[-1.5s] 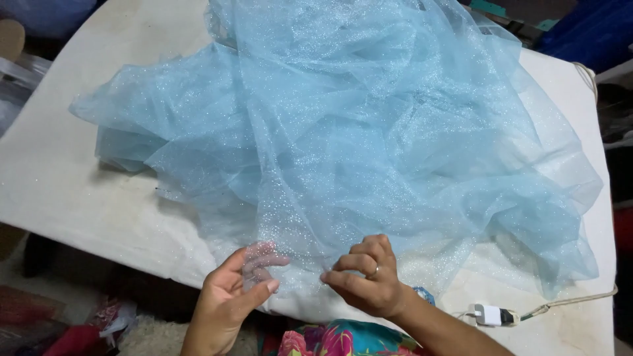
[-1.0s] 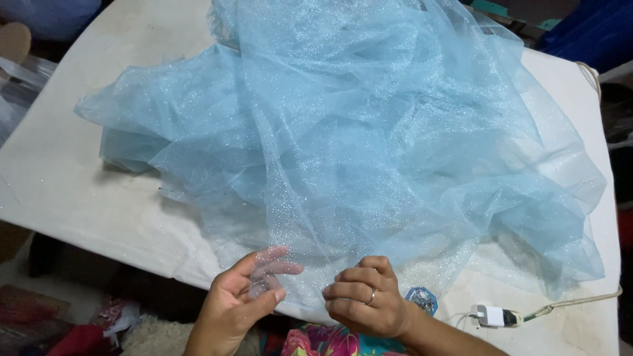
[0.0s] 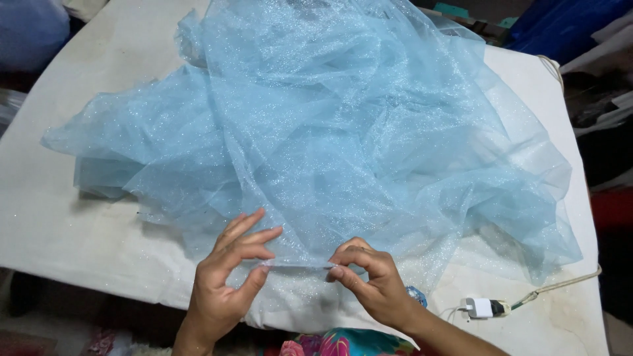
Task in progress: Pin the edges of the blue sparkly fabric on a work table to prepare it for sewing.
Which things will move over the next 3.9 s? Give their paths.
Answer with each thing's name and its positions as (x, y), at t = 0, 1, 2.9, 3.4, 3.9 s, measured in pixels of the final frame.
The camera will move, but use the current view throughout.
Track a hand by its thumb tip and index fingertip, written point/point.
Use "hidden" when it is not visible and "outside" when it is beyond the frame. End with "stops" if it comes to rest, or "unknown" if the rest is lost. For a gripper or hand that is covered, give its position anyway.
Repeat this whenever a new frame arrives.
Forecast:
blue sparkly tulle fabric: (321, 143) (316, 138) (417, 79) (443, 91) (313, 107)
left hand: (269, 264)/(274, 261) (266, 214)/(268, 208) unknown
right hand: (333, 270)/(326, 269) (333, 286)/(332, 269) (630, 187)/(625, 187) outside (543, 187)/(548, 172)

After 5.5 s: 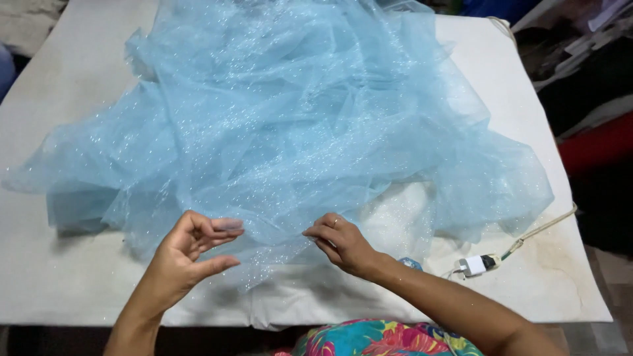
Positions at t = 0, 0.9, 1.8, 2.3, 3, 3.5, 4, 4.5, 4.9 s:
blue sparkly tulle fabric: (287, 133) (308, 105) (367, 96) (374, 100) (355, 124) (340, 119) (328, 118) (330, 112) (333, 106)
left hand: (233, 262)/(213, 243) (187, 199)/(188, 204) unknown
right hand: (314, 238)/(306, 233) (356, 209)/(352, 200) (429, 229)/(439, 204) (540, 175)/(536, 159) (532, 147)/(527, 129) (402, 272)/(400, 262) (403, 274)/(401, 270) (418, 257)/(413, 251) (375, 225)/(362, 191)

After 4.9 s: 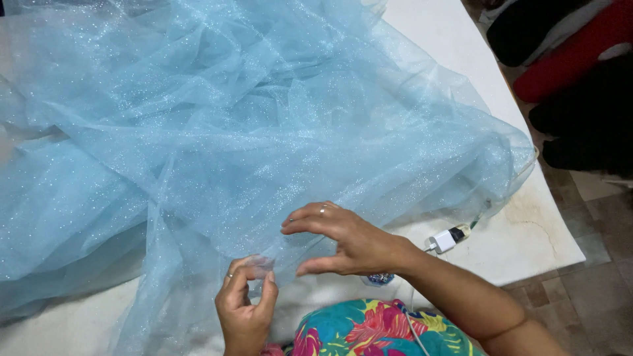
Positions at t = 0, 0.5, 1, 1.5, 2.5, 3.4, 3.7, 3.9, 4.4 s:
blue sparkly tulle fabric: (237, 133) (241, 137) (235, 136) (229, 141) (213, 148) (214, 148) (217, 146) stops
dark-headed sewing pin: hidden hidden hidden (279, 211) (253, 227) (255, 225) (256, 225) (257, 223) hidden
left hand: (269, 274)/(272, 277) (270, 260)/(267, 261) (261, 253)/(262, 256) (248, 250)/(249, 258) (248, 250)/(239, 253) (244, 247)/(222, 246) (246, 247)/(226, 245) (242, 248)/(226, 242) (241, 250)/(234, 228)
right hand: (305, 273)/(285, 234) (286, 258)/(289, 248) (289, 253)/(290, 241) (283, 253)/(282, 230) (251, 245)/(258, 243) (248, 245)/(261, 242) (250, 245)/(262, 241) (253, 250)/(262, 238) (250, 245)/(262, 241)

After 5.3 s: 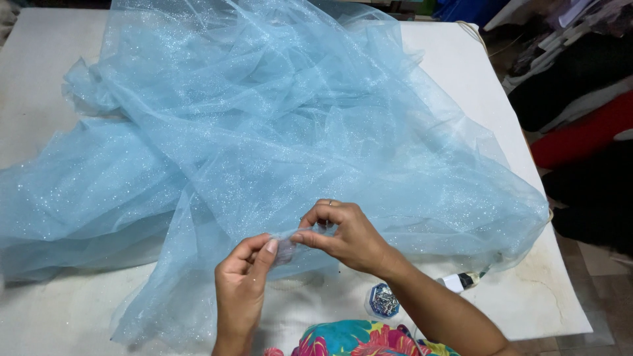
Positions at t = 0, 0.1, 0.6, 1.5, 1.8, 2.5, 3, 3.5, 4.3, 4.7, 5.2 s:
blue sparkly tulle fabric: (277, 148) (278, 148) (278, 145) (275, 146) (274, 145) (276, 146) (276, 145) (274, 145) (282, 139) (293, 138) (287, 140)
dark-headed sewing pin: hidden hidden (306, 227) (289, 250) (287, 252) (283, 255) (284, 254) (277, 256) (267, 269) (268, 277) (266, 284)
left hand: (273, 245)/(278, 239) (269, 243)/(275, 239) (264, 242)/(267, 240) (262, 244)/(268, 243) (263, 244)/(267, 242) (264, 244)/(268, 239) (264, 246)/(267, 238) (262, 247)/(267, 240) (248, 265)/(255, 264) (247, 274)/(253, 270) (245, 283)/(250, 277)
right hand: (295, 238)/(301, 235) (305, 229)/(309, 227) (315, 238)/(303, 231) (298, 252)/(298, 250) (295, 256)/(295, 252) (298, 255)/(301, 250) (292, 258)/(295, 253) (290, 259)/(292, 252) (338, 265)/(343, 241) (351, 260)/(353, 257) (356, 260)/(366, 256)

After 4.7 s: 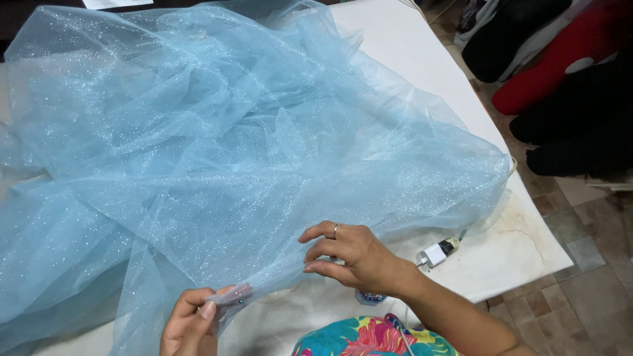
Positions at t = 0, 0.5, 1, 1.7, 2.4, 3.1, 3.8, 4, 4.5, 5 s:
blue sparkly tulle fabric: (223, 158) (216, 162) (211, 161) (211, 166) (214, 163) (233, 154) (289, 160) (272, 156) (263, 155) (243, 159)
dark-headed sewing pin: (234, 303) (233, 311) (230, 317) hidden hidden hidden hidden hidden hidden hidden
left hand: (211, 306)/(218, 300) (210, 316)/(216, 308) (208, 321)/(210, 315) (202, 305)/(205, 300) (278, 289)/(248, 252) (302, 287)/(289, 294) (289, 276)/(289, 280) (289, 274)/(289, 280) (283, 275)/(283, 278) (284, 273)/(282, 279)
right hand: (308, 267)/(309, 263) (311, 266)/(321, 260) (310, 269)/(325, 258) (310, 276)/(311, 277) (295, 279)/(299, 284) (309, 273)/(305, 268) (373, 291)/(373, 282) (369, 286)/(371, 282) (377, 282)/(377, 284) (342, 287)/(337, 281)

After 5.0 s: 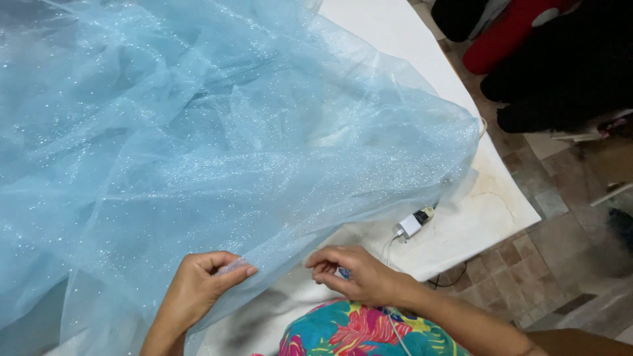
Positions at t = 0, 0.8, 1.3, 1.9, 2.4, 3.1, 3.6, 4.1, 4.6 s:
blue sparkly tulle fabric: (193, 148) (181, 156) (180, 156) (179, 155) (179, 156) (177, 156) (177, 156) (181, 152) (210, 140)
dark-headed sewing pin: hidden (264, 261) (263, 264) (260, 264) (264, 267) (261, 269) (259, 272) (258, 277) (248, 273)
left hand: (254, 269)/(253, 274) (253, 269)/(252, 273) (254, 268)/(253, 273) (258, 269)/(258, 271) (256, 272)/(261, 276) (255, 266)/(263, 277) (256, 277)/(263, 281) (249, 282)/(256, 292) (238, 278)/(253, 279)
right hand: (316, 276)/(311, 270) (277, 260)/(268, 256) (279, 264)/(269, 260) (273, 263)/(263, 259) (275, 264)/(267, 263) (274, 268)/(266, 268) (268, 273)/(264, 272) (268, 271)/(264, 269) (294, 265)/(297, 249)

